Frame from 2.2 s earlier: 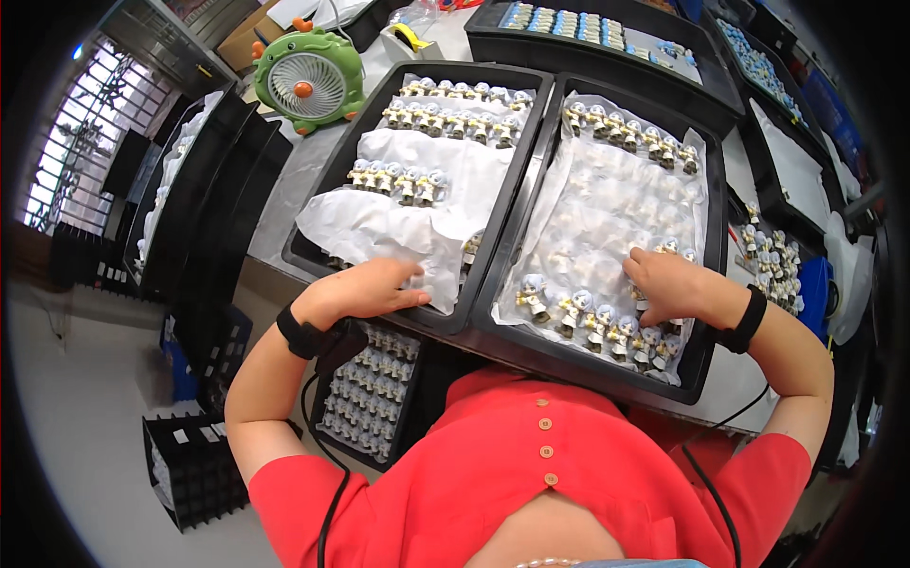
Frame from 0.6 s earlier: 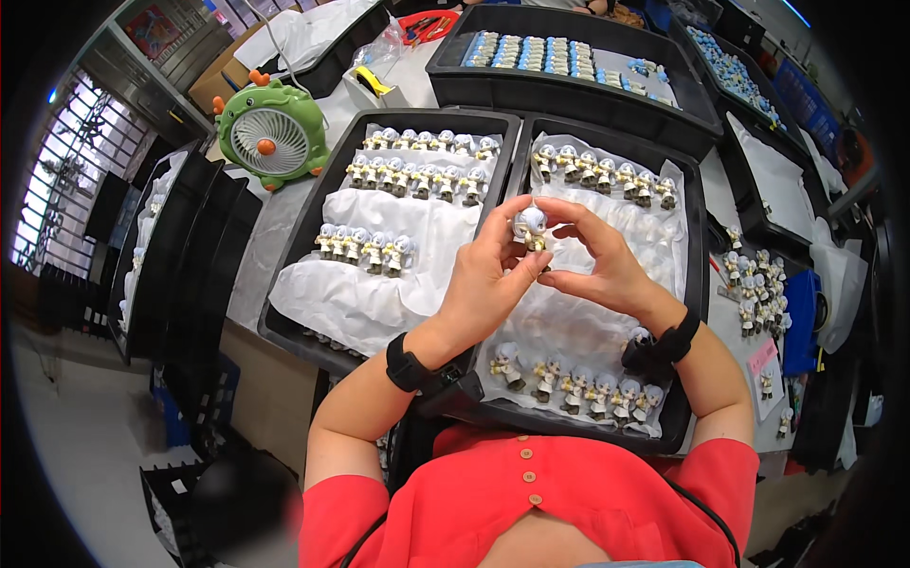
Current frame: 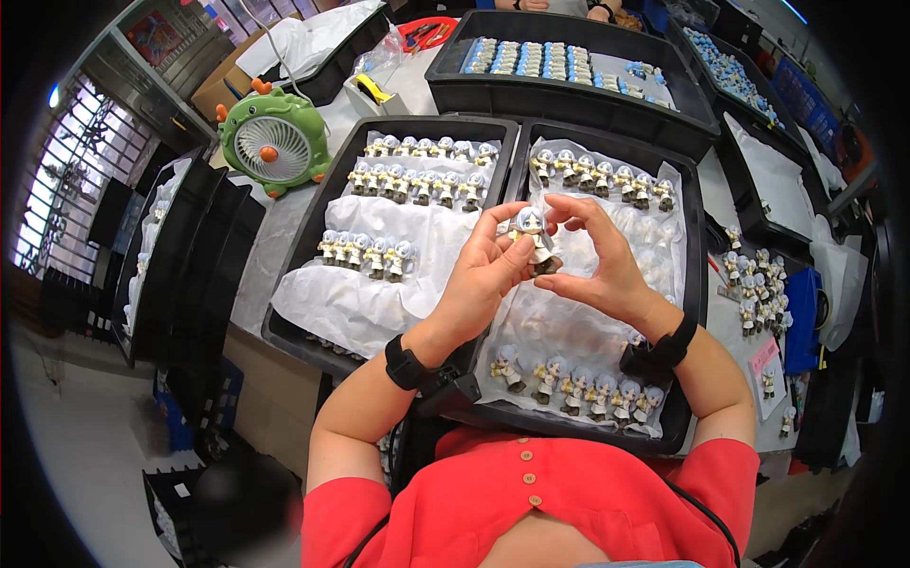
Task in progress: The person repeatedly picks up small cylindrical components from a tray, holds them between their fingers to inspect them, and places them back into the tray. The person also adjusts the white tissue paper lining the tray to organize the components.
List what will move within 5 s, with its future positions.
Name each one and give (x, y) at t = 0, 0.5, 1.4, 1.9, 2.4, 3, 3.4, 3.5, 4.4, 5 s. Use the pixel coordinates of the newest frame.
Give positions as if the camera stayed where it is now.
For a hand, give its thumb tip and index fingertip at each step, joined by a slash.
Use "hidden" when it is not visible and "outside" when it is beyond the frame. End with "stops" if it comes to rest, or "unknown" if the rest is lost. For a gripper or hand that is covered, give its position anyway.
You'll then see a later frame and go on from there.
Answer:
white and gold figurine with pale blue hair: (535, 240) (537, 255) (535, 254) (536, 244) (428, 249) (425, 257) (421, 265) stops
white and gold figurine with pale blue hair: (645, 297) (645, 297) (645, 297) (645, 297) (645, 297) (645, 297) (645, 295) (643, 295) (557, 312) (545, 242)
left hand: (526, 237)/(529, 204) (528, 244)/(555, 233) (520, 243)/(559, 219) (527, 248)/(542, 207) (424, 257)/(431, 229) (432, 276)/(424, 238) (578, 311)/(581, 274) (586, 313)/(589, 279) (549, 257)/(554, 224) (535, 225)/(543, 198)
right hand: (542, 282)/(549, 199) (540, 292)/(545, 232) (536, 301)/(538, 212) (539, 290)/(540, 210) (542, 265)/(542, 197) (603, 272)/(593, 226) (651, 310)/(647, 276) (649, 308)/(643, 278) (567, 334)/(550, 294) (551, 270)/(547, 204)

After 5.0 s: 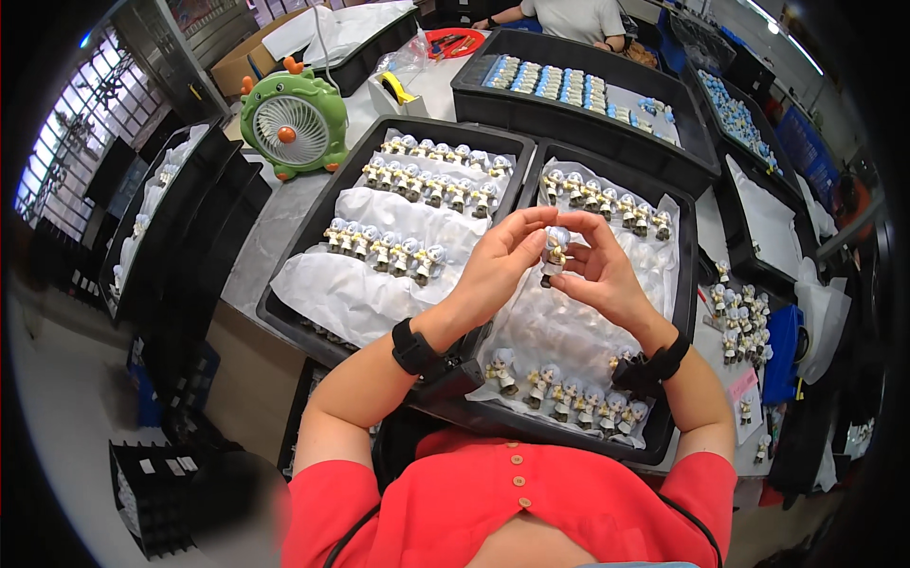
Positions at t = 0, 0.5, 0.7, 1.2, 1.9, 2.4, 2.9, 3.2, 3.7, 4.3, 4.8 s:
white and gold figurine with pale blue hair: (555, 254) (552, 254) (553, 258) (556, 250) (551, 255) (550, 254) (549, 252) (548, 250) (557, 244) (458, 253) (458, 271)
left hand: (549, 236)/(557, 213) (561, 265)/(556, 217) (554, 256)/(549, 214) (549, 244)/(551, 220) (538, 239)/(573, 222) (535, 238)/(570, 215) (537, 231)/(569, 212) (543, 233)/(568, 215) (565, 274)/(561, 209) (466, 255)/(465, 229) (448, 267)/(444, 248)
right hand: (557, 281)/(560, 220) (551, 288)/(564, 209) (549, 297)/(563, 208) (549, 294)/(567, 216) (545, 297)/(578, 211) (546, 295)/(576, 211) (546, 294)/(572, 209) (548, 290)/(567, 212) (556, 273)/(572, 220) (575, 248)/(581, 213) (578, 242)/(580, 217)

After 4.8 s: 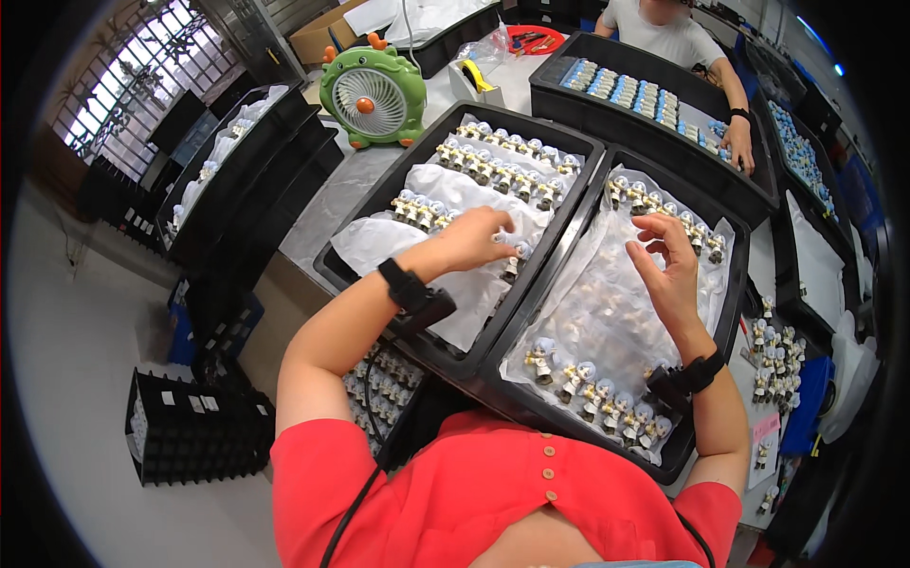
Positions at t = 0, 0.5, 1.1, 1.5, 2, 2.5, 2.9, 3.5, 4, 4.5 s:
white tissue paper sheet: (415, 277) (430, 279) (435, 277) (420, 274) (420, 261) (423, 262) (431, 275) stops
left hand: (506, 252)/(505, 233) (414, 303)/(403, 290) (374, 264)/(364, 233) (390, 280)/(394, 232) (399, 295)/(413, 238) (385, 263)/(409, 258) (383, 273)/(403, 272) (381, 283)/(392, 278) (392, 292)/(388, 286) (398, 294)/(384, 278)
right hand: (632, 245)/(637, 222) (627, 251)/(627, 239) (529, 319)/(526, 304) (465, 339)/(452, 294) (465, 280)/(476, 279) (473, 299)/(473, 300) (474, 323)/(466, 316) (471, 330)/(456, 324) (466, 338)/(453, 333) (467, 341)/(461, 330)

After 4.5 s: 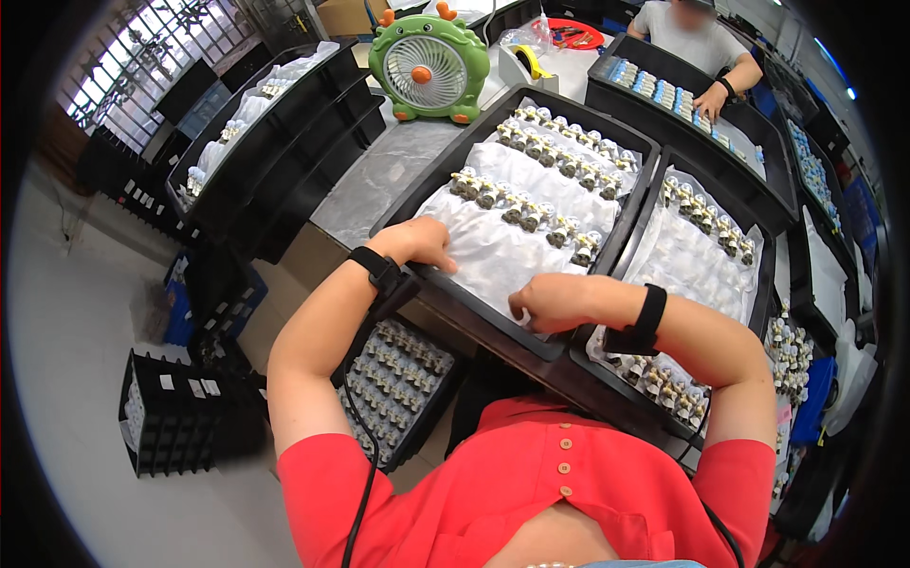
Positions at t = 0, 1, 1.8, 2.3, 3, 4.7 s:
left hand: (453, 273)/(434, 256) (456, 276)/(439, 258) (457, 276)/(440, 258) (456, 275)/(439, 259) (454, 275)/(435, 258) (474, 207)/(470, 196)
right hand: (532, 324)/(523, 313) (488, 205)/(496, 163) (512, 225)/(505, 171) (531, 231)/(536, 177) (539, 226)/(544, 169) (588, 240)/(580, 177)

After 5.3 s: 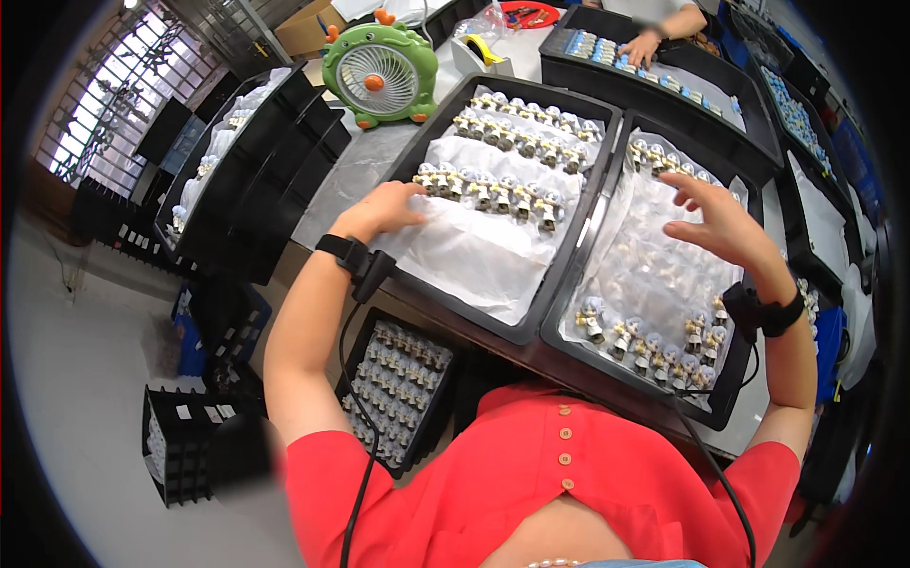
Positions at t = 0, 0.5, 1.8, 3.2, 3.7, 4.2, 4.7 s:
white and gold figurine with pale blue hair: (694, 331) (694, 331) (661, 229) (659, 204) (659, 211) (616, 196) (513, 283)
left hand: (420, 223)/(421, 196) (405, 229)/(397, 210) (660, 236)/(660, 199) (640, 201)/(640, 183) (649, 197)/(664, 200) (623, 194)/(619, 180) (521, 298)/(515, 270)
right hand: (672, 231)/(666, 179) (714, 275)/(709, 225) (666, 239)/(659, 208) (647, 245)/(668, 170) (639, 257)/(670, 165) (651, 245)/(675, 161) (656, 222)/(671, 160)

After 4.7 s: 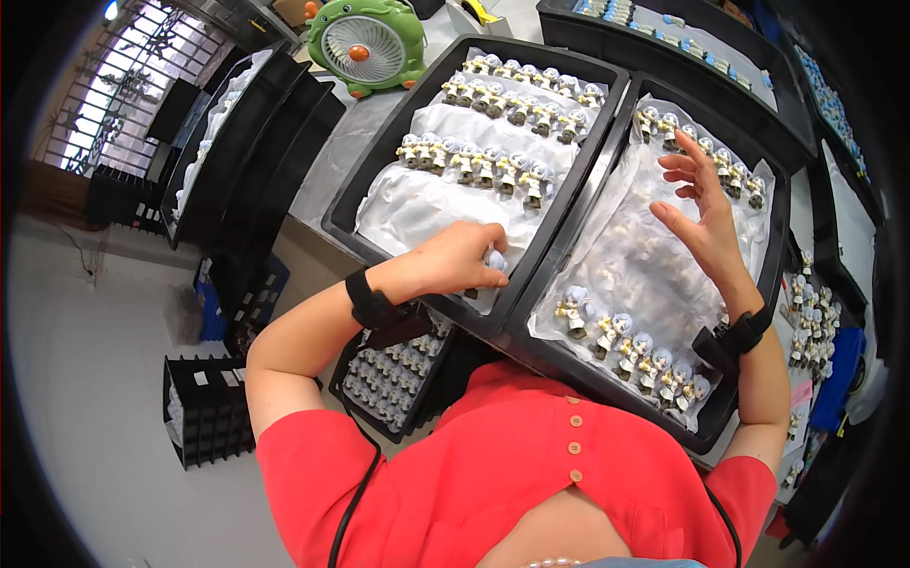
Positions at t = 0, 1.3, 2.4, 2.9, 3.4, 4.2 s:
white and gold figurine with pale blue hair: hidden (724, 292) (650, 174) (654, 171) (651, 178) (641, 177)
left hand: (502, 281)/(499, 249) (665, 276)/(679, 238) (626, 168)/(633, 148) (621, 162)/(631, 144) (612, 155)/(645, 162) (603, 150)/(642, 160)
right hand: (656, 207)/(679, 135) (718, 309)/(716, 257) (625, 219)/(645, 147) (623, 222)/(654, 140) (624, 227)/(650, 141) (617, 228)/(638, 153)

